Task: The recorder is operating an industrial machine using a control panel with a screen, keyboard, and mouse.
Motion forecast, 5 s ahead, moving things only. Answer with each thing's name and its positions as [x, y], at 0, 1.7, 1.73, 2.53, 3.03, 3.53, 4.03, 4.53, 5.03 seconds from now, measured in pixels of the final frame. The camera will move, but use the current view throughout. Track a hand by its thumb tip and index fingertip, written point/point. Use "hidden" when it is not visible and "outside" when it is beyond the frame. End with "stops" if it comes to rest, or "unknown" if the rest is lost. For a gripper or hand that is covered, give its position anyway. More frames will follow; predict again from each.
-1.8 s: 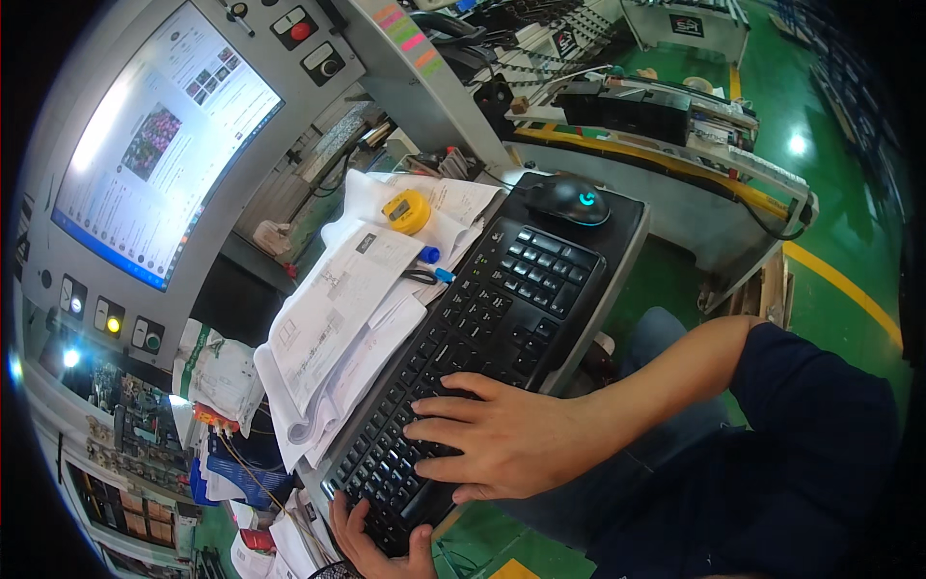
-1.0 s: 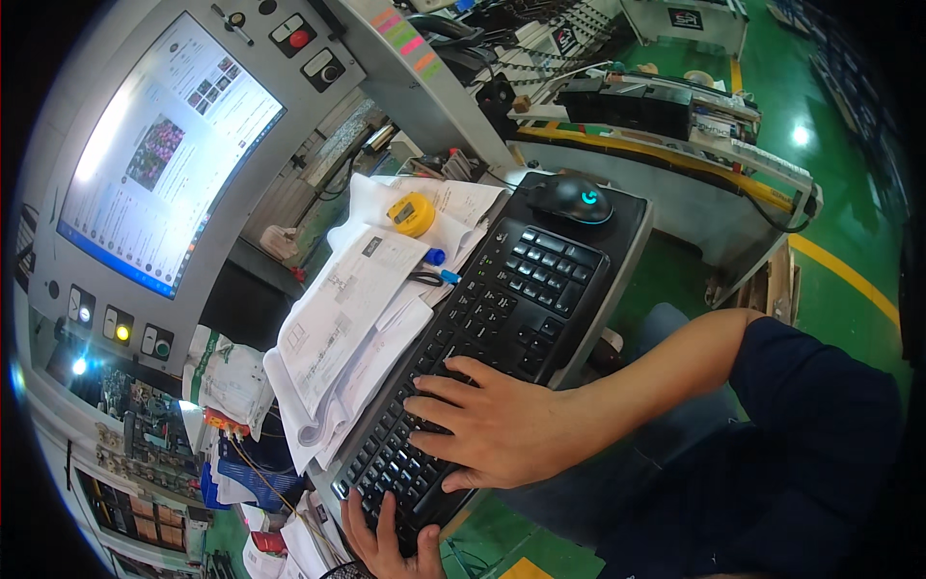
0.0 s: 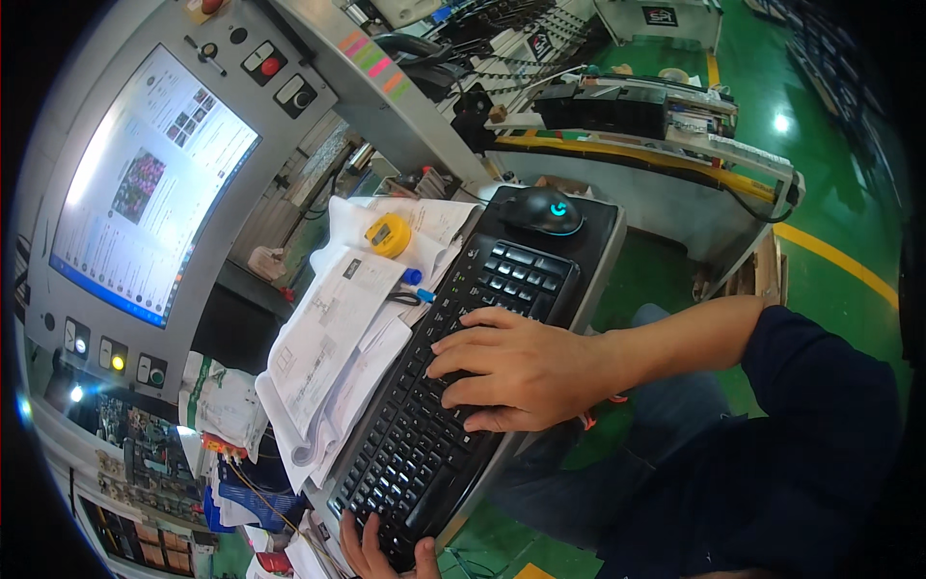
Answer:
left hand: [423, 533]/[369, 514] [422, 529]/[355, 529] [422, 529]/[355, 529] [419, 532]/[364, 530] [418, 531]/[365, 533] [419, 532]/[365, 530] [421, 532]/[353, 523] [421, 532]/[348, 523] [420, 531]/[360, 524]
right hand: [474, 428]/[456, 404] [442, 494]/[425, 471] [446, 500]/[426, 478] [443, 486]/[422, 463] [442, 490]/[423, 467] [443, 492]/[422, 468] [433, 505]/[418, 482] [420, 513]/[409, 484] [417, 508]/[402, 476]

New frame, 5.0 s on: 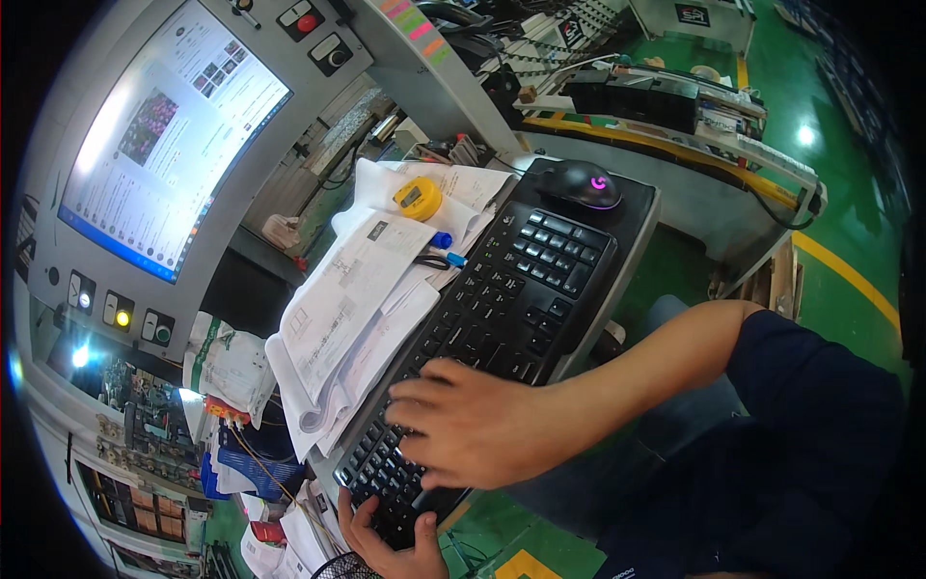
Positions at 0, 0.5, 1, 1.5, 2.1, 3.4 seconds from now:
black computer mouse with glowing logo: [580, 184] [580, 184] [580, 184] [580, 184] [580, 184] [545, 200]
left hand: [427, 507]/[364, 497] [428, 508]/[371, 497] [424, 508]/[376, 487] [422, 507]/[374, 486] [420, 507]/[368, 488] [667, 371]/[664, 351]
right hand: [430, 483]/[416, 448] [461, 519]/[450, 485] [450, 502]/[420, 463] [453, 454]/[445, 413] [490, 413]/[486, 367] [544, 227]/[524, 189]

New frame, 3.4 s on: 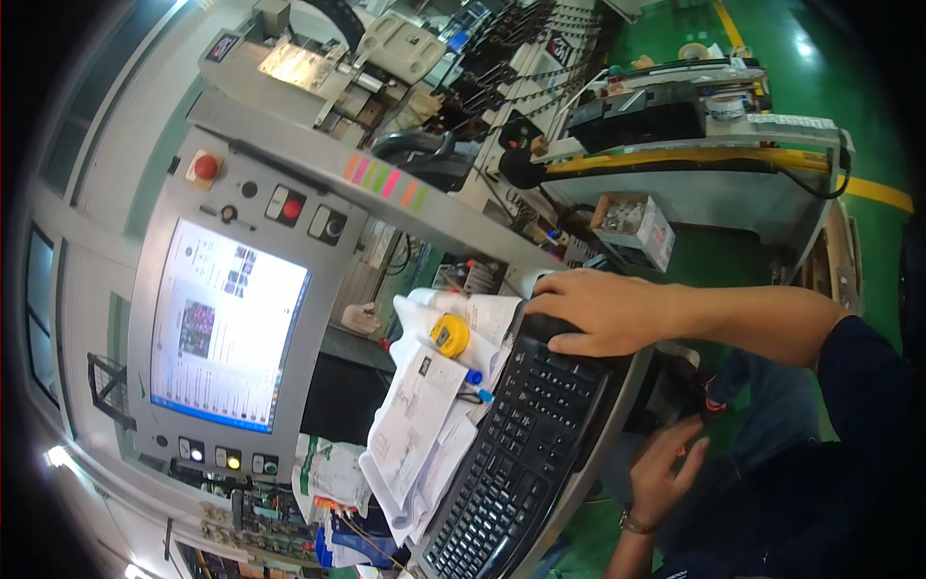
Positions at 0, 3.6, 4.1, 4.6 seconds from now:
right hand: [556, 347]/[533, 310] [556, 341]/[539, 306] [559, 337]/[541, 304] [572, 335]/[552, 307]

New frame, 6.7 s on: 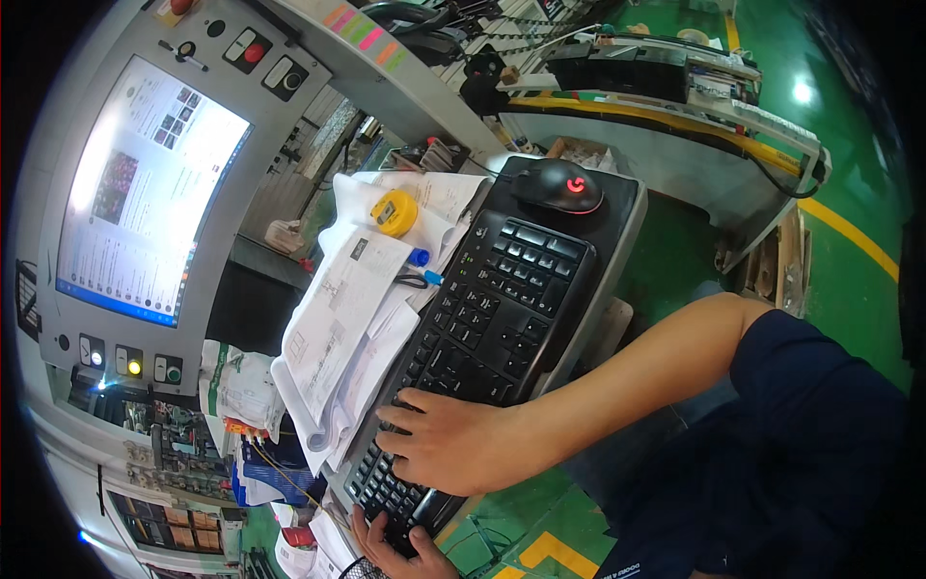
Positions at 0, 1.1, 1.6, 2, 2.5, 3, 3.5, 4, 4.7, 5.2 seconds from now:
left hand: [414, 524]/[374, 514] [421, 520]/[384, 505] [420, 520]/[378, 513] [427, 514]/[372, 497] [429, 515]/[376, 500] [428, 517]/[383, 504] [430, 516]/[383, 504] [444, 520]/[388, 499] [424, 519]/[377, 508] [424, 518]/[378, 507]
right hand: [442, 478]/[422, 464] [474, 471]/[450, 455] [463, 501]/[432, 475] [464, 493]/[442, 473] [477, 500]/[452, 480] [480, 498]/[451, 479] [482, 500]/[453, 480] [477, 489]/[455, 465] [460, 488]/[443, 459] [463, 492]/[449, 467]

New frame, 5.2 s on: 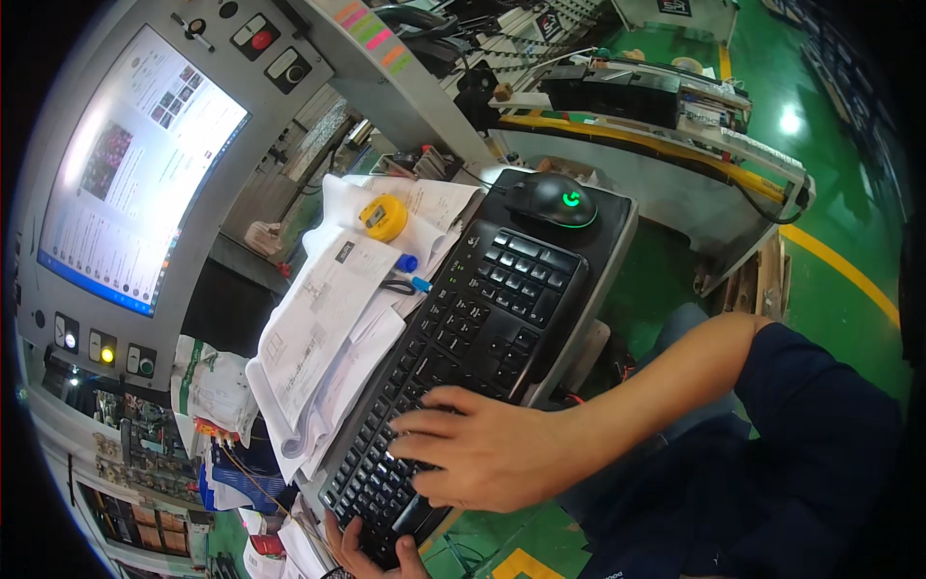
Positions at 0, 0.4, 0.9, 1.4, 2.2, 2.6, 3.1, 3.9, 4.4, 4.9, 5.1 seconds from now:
left hand: [402, 531]/[354, 518] [406, 531]/[354, 518] [430, 535]/[375, 513] [428, 531]/[359, 514] [418, 531]/[353, 514] [419, 530]/[351, 514] [422, 531]/[353, 512] [420, 529]/[354, 507] [424, 529]/[354, 500] [424, 529]/[351, 503] [425, 531]/[358, 507]
right hand: [446, 504]/[431, 478] [451, 501]/[434, 479] [446, 496]/[421, 463] [450, 510]/[430, 477] [453, 503]/[439, 479] [446, 514]/[421, 483] [400, 520]/[389, 485] [419, 519]/[400, 477] [410, 503]/[388, 459] [407, 535]/[385, 500] [441, 541]/[419, 509]

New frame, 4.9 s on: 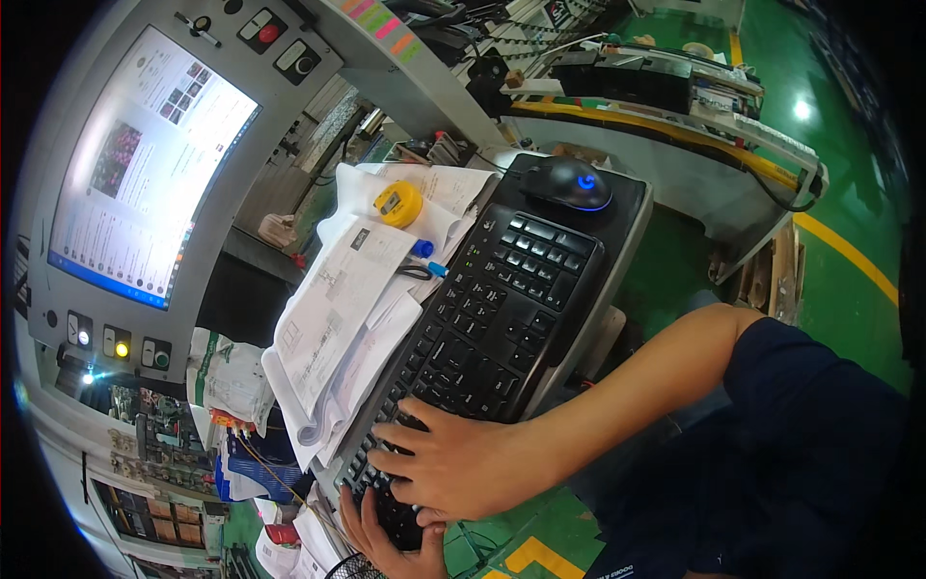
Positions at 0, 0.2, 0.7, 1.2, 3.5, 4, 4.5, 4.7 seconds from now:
black computer mouse with glowing logo: [566, 182] [566, 182] [566, 182] [566, 182] [564, 162] [566, 164] [558, 167] [556, 167]
left hand: [439, 515]/[366, 490] [440, 518]/[373, 494] [434, 523]/[398, 502] [428, 523]/[361, 494] unknown
right hand: [422, 521]/[401, 487] [455, 527]/[435, 496] [479, 420]/[468, 375] [516, 233]/[516, 193] [543, 226]/[521, 185] stops

